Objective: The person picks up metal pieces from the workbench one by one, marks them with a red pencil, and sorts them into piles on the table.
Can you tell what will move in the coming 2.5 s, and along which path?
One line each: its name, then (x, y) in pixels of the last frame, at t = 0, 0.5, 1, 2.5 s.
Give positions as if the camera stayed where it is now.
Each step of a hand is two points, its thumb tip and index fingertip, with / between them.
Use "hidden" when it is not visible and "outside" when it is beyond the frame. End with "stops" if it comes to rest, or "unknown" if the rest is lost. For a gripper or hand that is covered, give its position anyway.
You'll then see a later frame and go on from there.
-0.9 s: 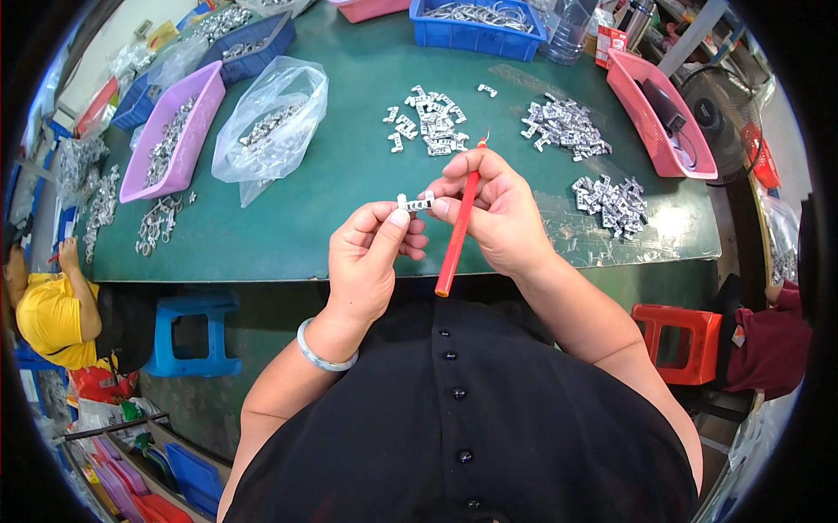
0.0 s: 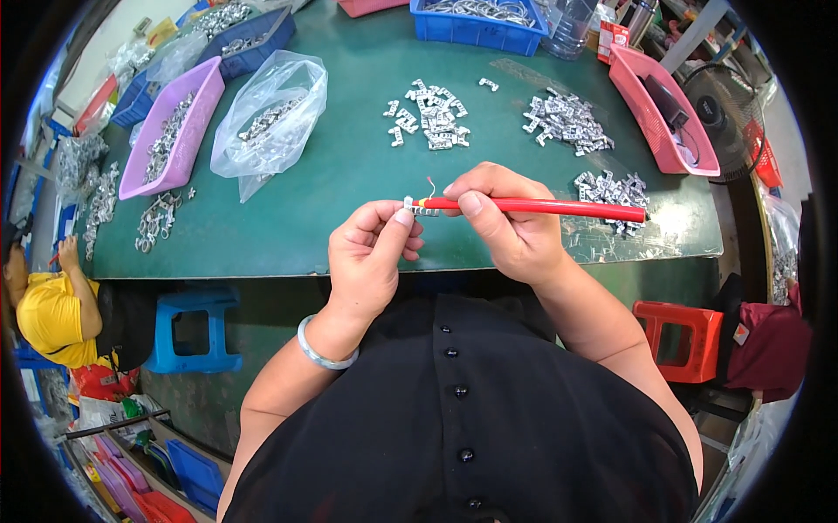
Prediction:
red pencil: (534, 207) (529, 208) (545, 203) (508, 220)
right hand: (462, 199)/(458, 197) (458, 201)/(455, 200) (488, 177)/(476, 162) (450, 210)/(456, 174)

